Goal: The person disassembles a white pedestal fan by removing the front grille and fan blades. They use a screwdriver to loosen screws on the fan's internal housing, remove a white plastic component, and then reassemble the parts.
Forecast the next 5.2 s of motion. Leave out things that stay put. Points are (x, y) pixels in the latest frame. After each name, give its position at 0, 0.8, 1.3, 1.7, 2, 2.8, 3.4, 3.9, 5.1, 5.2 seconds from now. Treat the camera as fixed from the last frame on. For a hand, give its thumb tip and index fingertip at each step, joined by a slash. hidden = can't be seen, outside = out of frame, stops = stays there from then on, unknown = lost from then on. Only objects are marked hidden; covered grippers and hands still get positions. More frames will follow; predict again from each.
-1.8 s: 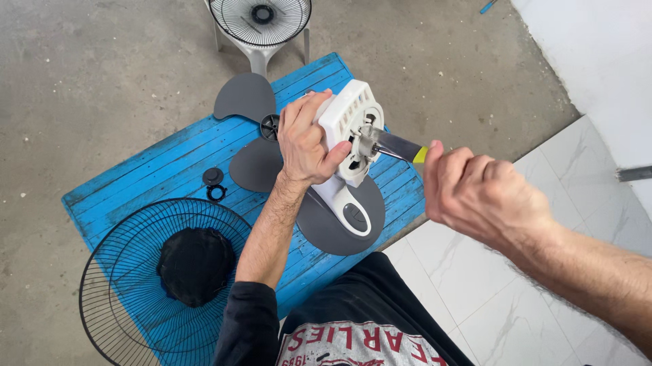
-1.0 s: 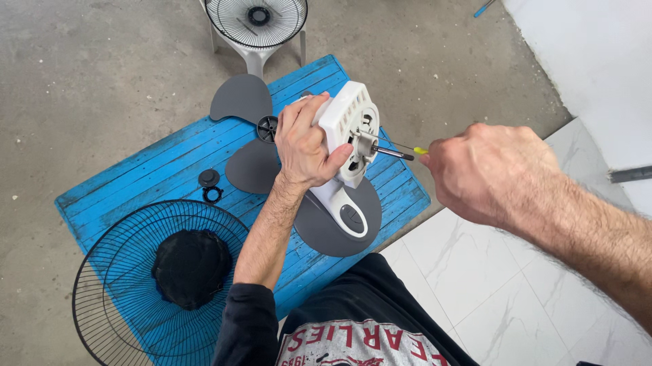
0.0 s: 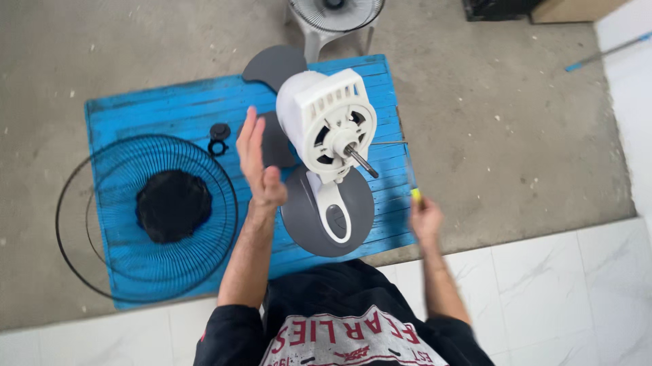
knife with yellow-green handle: (415, 190) (391, 187) stops
small dark round blade cap: (220, 131) (220, 131) (220, 131) (220, 131) (220, 131) (206, 126) (195, 125) stops
left hand: (271, 169)/(260, 122) (244, 234)/(233, 226) (232, 250)/(228, 244) (227, 234)/(222, 229) (228, 179)/(221, 170) (221, 136)/(213, 121) (244, 130)/(249, 123) (252, 134)/(253, 135) (336, 164)/(282, 72) (338, 163)/(287, 74)
right hand: (411, 189)/(415, 188) (280, 210)/(280, 202) (253, 120)/(251, 116) (256, 110)/(256, 109) (268, 115)/(269, 116) (277, 180)/(279, 176) (258, 171)/(264, 165) (286, 198)/(289, 189) (375, 169)/(372, 164) (390, 147)/(388, 142)

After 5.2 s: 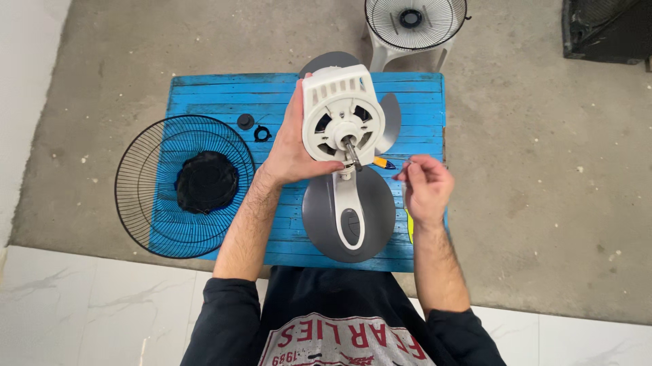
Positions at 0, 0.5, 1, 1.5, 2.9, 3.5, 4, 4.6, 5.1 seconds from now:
left hand: (344, 169)/(306, 76) (333, 163)/(310, 79) (342, 157)/(320, 86) (324, 161)/(322, 88) (364, 165)/(307, 125) (354, 168)/(303, 126) (346, 158)/(315, 96) (341, 154)/(313, 98) (342, 154)/(315, 98)
right hand: (410, 167)/(409, 162) (397, 149)/(398, 141) (332, 155)/(337, 152) (341, 148)/(350, 147) (392, 171)/(394, 166) (359, 164)/(364, 160) (360, 155)/(364, 152) (359, 150)/(366, 150) (364, 151)/(368, 154)

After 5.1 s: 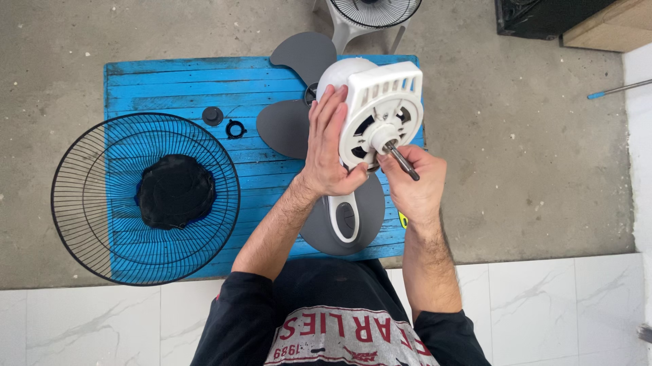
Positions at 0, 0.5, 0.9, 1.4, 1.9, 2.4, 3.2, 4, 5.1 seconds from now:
knife with yellow-green handle: (402, 219) (402, 219) (401, 198) (475, 218) (448, 223) (443, 219) (441, 217) (445, 199) (441, 201)
white fan body with motor housing: (374, 112) (381, 120) (380, 119) (388, 124) (385, 123) (386, 123) (386, 124) (384, 123) (380, 123)
left hand: (363, 160)/(344, 104) (362, 161)/(345, 107) (360, 162)/(343, 108) (380, 173)/(354, 113) (379, 172)/(355, 112) (379, 173)/(354, 115) stops
right hand: (383, 155)/(386, 157) (428, 183)/(425, 176) (395, 221)/(423, 211) (479, 238)/(490, 220) (458, 247)/(470, 236) (454, 244)/(465, 231) (460, 256)/(463, 240) (460, 230)/(489, 222) (484, 234)/(474, 210)

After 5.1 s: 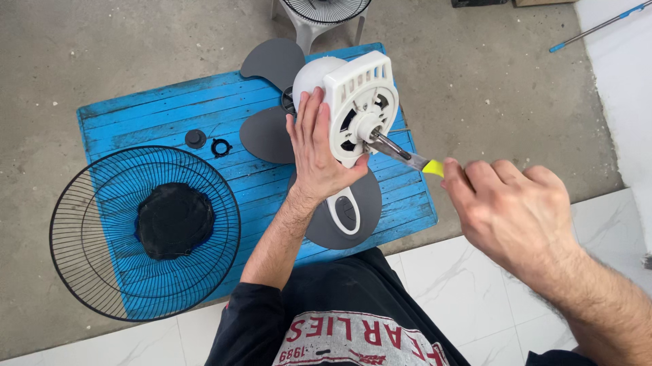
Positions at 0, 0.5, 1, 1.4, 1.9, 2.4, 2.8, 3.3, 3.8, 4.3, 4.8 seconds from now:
knife with yellow-green handle: (424, 165) (421, 176) (415, 183) (419, 177) (414, 180) (413, 186) (410, 184) (411, 185) (407, 189) (404, 197) (412, 186)
left hand: (362, 154)/(326, 105) (360, 156)/(326, 105) (358, 156)/(325, 105) (358, 155)/(324, 105) (356, 155)/(320, 106) (355, 153)/(321, 105) (313, 100)/(315, 47) (355, 108)/(355, 73) (357, 108)/(357, 70) (362, 125)/(366, 83) (360, 124)/(363, 83)
right hand: (470, 185)/(456, 166) (443, 205)/(455, 180) (432, 211)/(450, 194) (435, 201)/(459, 187) (430, 208)/(448, 184) (426, 209)/(450, 211) (441, 213)/(440, 202) (429, 212)/(448, 207) (410, 219)/(446, 196) (408, 227)/(434, 209) (424, 206)/(429, 207)

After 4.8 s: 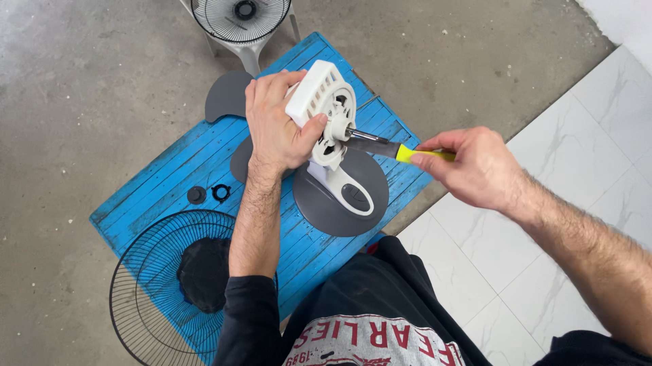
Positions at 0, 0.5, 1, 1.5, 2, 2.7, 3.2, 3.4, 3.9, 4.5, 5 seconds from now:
knife with yellow-green handle: (401, 153) (402, 168) (399, 168) (401, 164) (396, 177) (398, 173) (398, 164) (397, 164) (399, 160) (404, 173) (403, 171)
left hand: (326, 122)/(311, 84) (334, 127)/(316, 86) (333, 125)/(315, 85) (334, 123)/(316, 85) (346, 133)/(330, 85) (344, 135)/(332, 90) (336, 130)/(323, 90) (330, 126)/(315, 87) (333, 129)/(320, 89) stops
right hand: (420, 166)/(427, 163) (422, 182)/(441, 184) (417, 180)/(432, 168) (433, 172)/(432, 160) (415, 179)/(421, 198) (415, 182)/(423, 175) (421, 180)/(417, 162) (436, 165)/(407, 158) (437, 165)/(408, 143) (420, 184)/(407, 153) (411, 182)/(407, 157)

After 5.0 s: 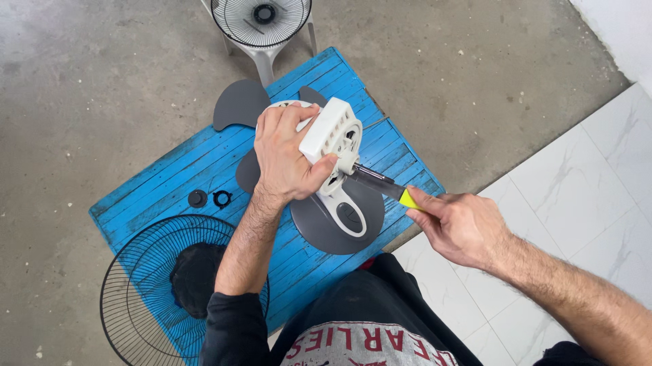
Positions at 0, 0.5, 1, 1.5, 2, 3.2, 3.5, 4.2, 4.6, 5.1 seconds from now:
knife with yellow-green handle: (403, 196) (399, 201) (406, 195) (406, 181) (415, 167) stops
gray three-blade fan propeller: (270, 137) (270, 137) (270, 137) (270, 137) (270, 137) (250, 114) (255, 119) (262, 121) stops
small dark round blade cap: (198, 198) (198, 198) (198, 198) (198, 198) (198, 198) (198, 198) (198, 198) (233, 148) (237, 163) (237, 163)
left hand: (335, 160)/(325, 117) (338, 161)/(324, 118) (327, 156)/(309, 106) (282, 230)/(273, 227) (286, 214)/(283, 209) (302, 192)/(300, 192) (303, 200)/(303, 201) (267, 251)/(265, 245) (270, 247)/(271, 242) (276, 243)/(275, 238)
right hand: (409, 215)/(408, 189) (405, 215)/(404, 200) (427, 217)/(420, 202) (398, 186)/(404, 172) (336, 211)/(333, 203) (291, 155)/(291, 149) (292, 170)/(290, 165) (247, 150)/(247, 141) (265, 175)/(261, 163) (287, 202)/(289, 202)

